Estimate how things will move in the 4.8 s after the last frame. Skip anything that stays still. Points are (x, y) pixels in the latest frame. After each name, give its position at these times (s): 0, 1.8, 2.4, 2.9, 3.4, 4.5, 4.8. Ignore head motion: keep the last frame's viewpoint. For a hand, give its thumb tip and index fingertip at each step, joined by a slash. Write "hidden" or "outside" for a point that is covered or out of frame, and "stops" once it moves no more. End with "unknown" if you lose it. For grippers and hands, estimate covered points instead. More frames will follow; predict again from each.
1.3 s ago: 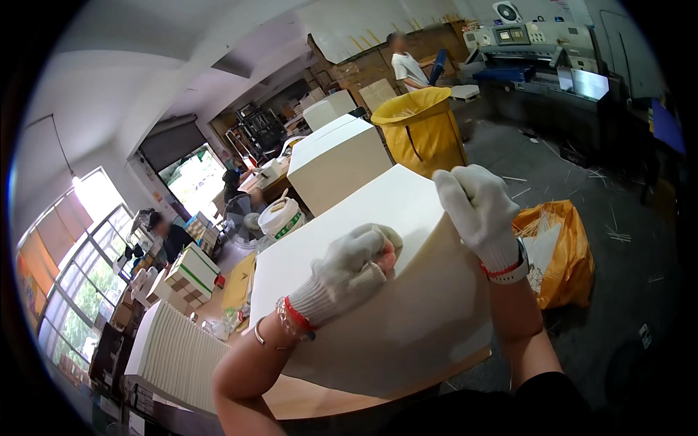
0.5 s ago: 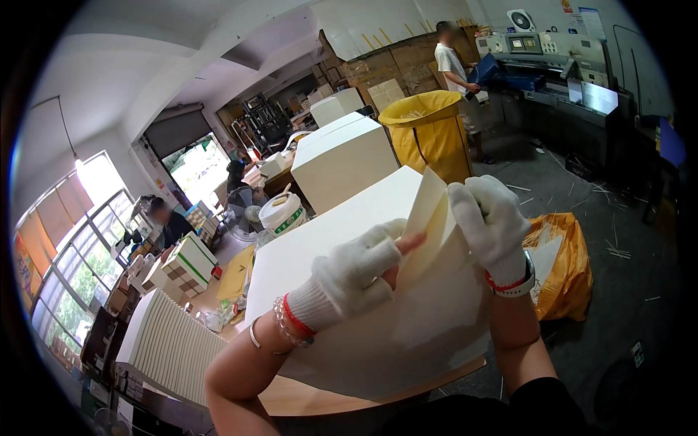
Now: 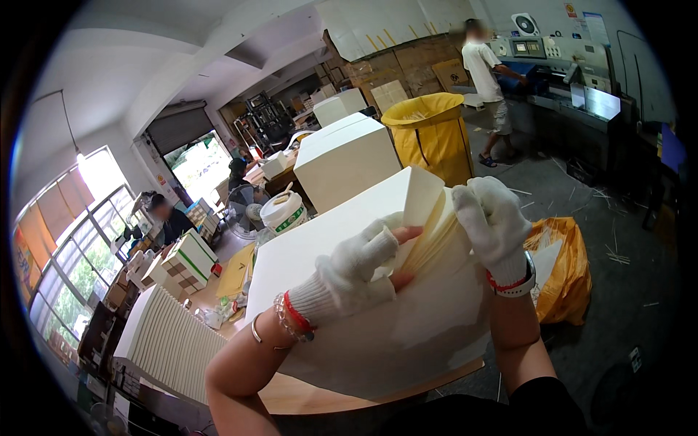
left hand: (412, 280)/(418, 237) (407, 274)/(412, 249) (409, 283)/(417, 249) (408, 285)/(415, 250) (399, 281)/(412, 257) (389, 271)/(418, 253) (408, 286)/(415, 252)

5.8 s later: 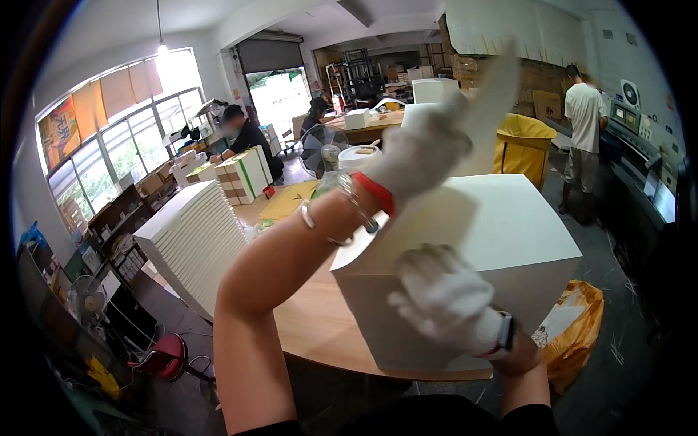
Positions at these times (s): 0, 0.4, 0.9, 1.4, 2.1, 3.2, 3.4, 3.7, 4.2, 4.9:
batch of white paper sheets: (442, 163) (295, 140) (235, 229) (317, 322) (320, 321) (330, 337) stops
batch of white paper sheets: (491, 221) (491, 221) (491, 221) (491, 221) (491, 221) (472, 202) (477, 197) stops
left hand: (451, 141)/(458, 118) (235, 103)/(229, 100) (271, 253)/(248, 225) (294, 333)/(282, 326) (297, 326)/(287, 318) (504, 251)/(502, 241) (502, 247)/(502, 241) (501, 256)/(495, 240) (507, 260)/(521, 225) (494, 252)/(513, 242)
right hand: (399, 297)/(404, 264) (344, 293)/(344, 266) (283, 324)/(291, 297) (333, 354)/(345, 348) (337, 358)/(346, 354) (552, 214)/(558, 211) (553, 205)/(555, 207) (556, 218)/(567, 203) (558, 219)/(567, 200) (562, 214)/(566, 201)

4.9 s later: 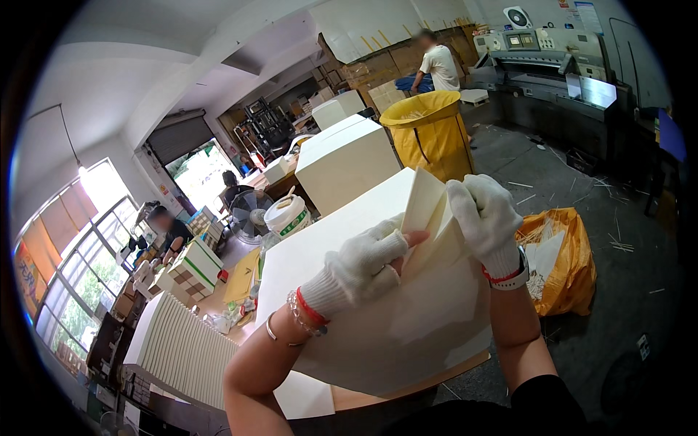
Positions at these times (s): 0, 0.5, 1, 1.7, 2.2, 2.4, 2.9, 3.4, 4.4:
batch of white paper sheets: (358, 223) (356, 225) (357, 224) (357, 223) (357, 223) (357, 223) (357, 223) (358, 223) (341, 230)
left hand: (395, 270)/(410, 252) (407, 267)/(422, 236) (412, 279)/(417, 243) (409, 271)/(419, 239) (411, 277)/(415, 244) (410, 273)/(420, 236) (407, 269)/(414, 246) (408, 277)/(416, 246) (390, 254)/(408, 228)
right hand: (453, 197)/(451, 181) (452, 195)/(452, 189) (455, 194)/(452, 185) (454, 190)/(457, 198) (457, 192)/(453, 189) (455, 190)/(461, 203) (455, 186)/(470, 210) (456, 187)/(466, 207) (455, 211)/(457, 204)

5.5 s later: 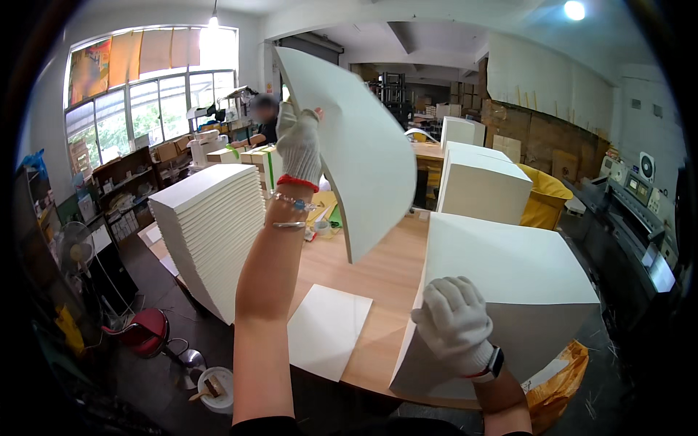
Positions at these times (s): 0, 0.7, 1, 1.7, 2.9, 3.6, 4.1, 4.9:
batch of white paper sheets: (354, 153) (315, 293) (322, 327) (320, 329) (329, 348) stops
batch of white paper sheets: (504, 259) (504, 259) (504, 259) (504, 259) (504, 259) (509, 241) stops
left hand: (316, 104)/(309, 99) (367, 310)/(360, 287) (277, 355)/(276, 345) (275, 361)/(275, 354) (404, 270)/(411, 257) (538, 292)/(542, 285) (541, 291)/(542, 283) (542, 303)/(554, 282)
right hand: (422, 313)/(431, 292) (346, 351)/(345, 342) (342, 366)/(348, 355) (338, 386)/(344, 373) (604, 298)/(606, 283) (582, 254)/(585, 265) (580, 275)/(592, 258) (581, 273)/(593, 259)

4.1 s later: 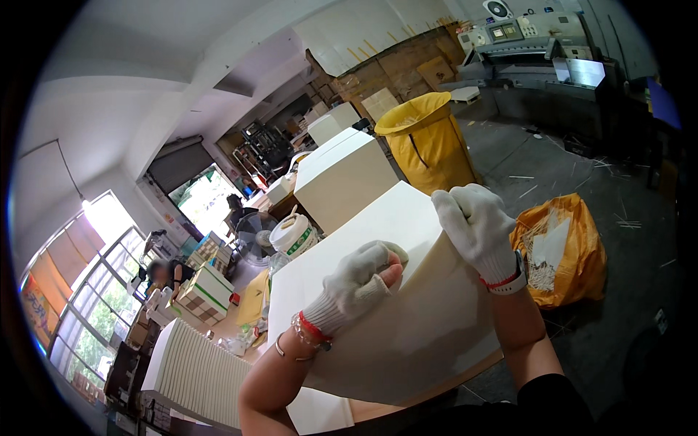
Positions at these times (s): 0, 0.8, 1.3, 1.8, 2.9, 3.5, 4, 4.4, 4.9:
left hand: (402, 278)/(394, 271) (413, 288)/(407, 260) (398, 279)/(409, 251) (413, 287)/(410, 251) (411, 288)/(414, 257) (409, 286)/(415, 255) (412, 287)/(417, 255) (403, 285)/(417, 256) (402, 283)/(420, 252)
right hand: (444, 217)/(438, 193) (442, 216)/(438, 195) (439, 217)/(438, 194) (443, 216)/(441, 197) (441, 205)/(448, 209) (443, 206)/(449, 210) (443, 206)/(445, 206) (439, 202)/(454, 217) (440, 203)/(455, 217)

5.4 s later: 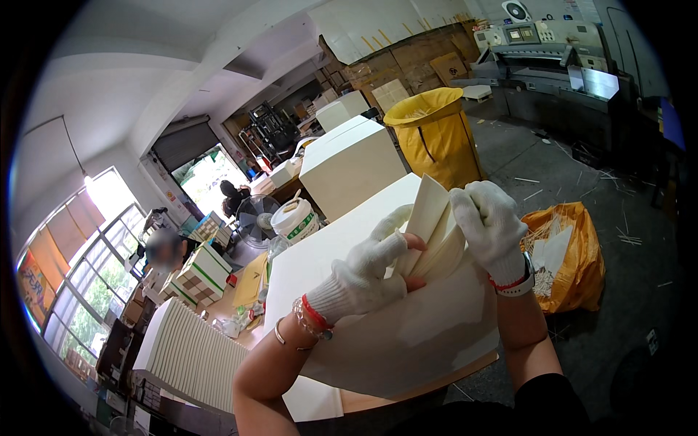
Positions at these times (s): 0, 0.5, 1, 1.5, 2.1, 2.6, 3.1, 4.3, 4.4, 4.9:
batch of white paper sheets: (362, 231) (353, 231) (347, 206) (213, 250) (279, 328) (321, 373) stops
left hand: (417, 285)/(422, 248) (405, 262)/(412, 233) (323, 207)/(316, 178) (149, 263)/(143, 261) (296, 336)/(276, 324) (307, 421)/(304, 415) (304, 420)/(302, 417) (305, 421)/(305, 420) (304, 422)/(304, 420) (283, 408)/(280, 404)
right hand: (454, 196)/(465, 211) (437, 258)/(436, 245) (343, 356)/(337, 339) (298, 364)/(281, 351) (341, 376)/(340, 361) (361, 399)/(359, 384) (360, 413)/(355, 400) (359, 414)/(354, 402) (358, 414)/(353, 402) (372, 420)/(375, 412)

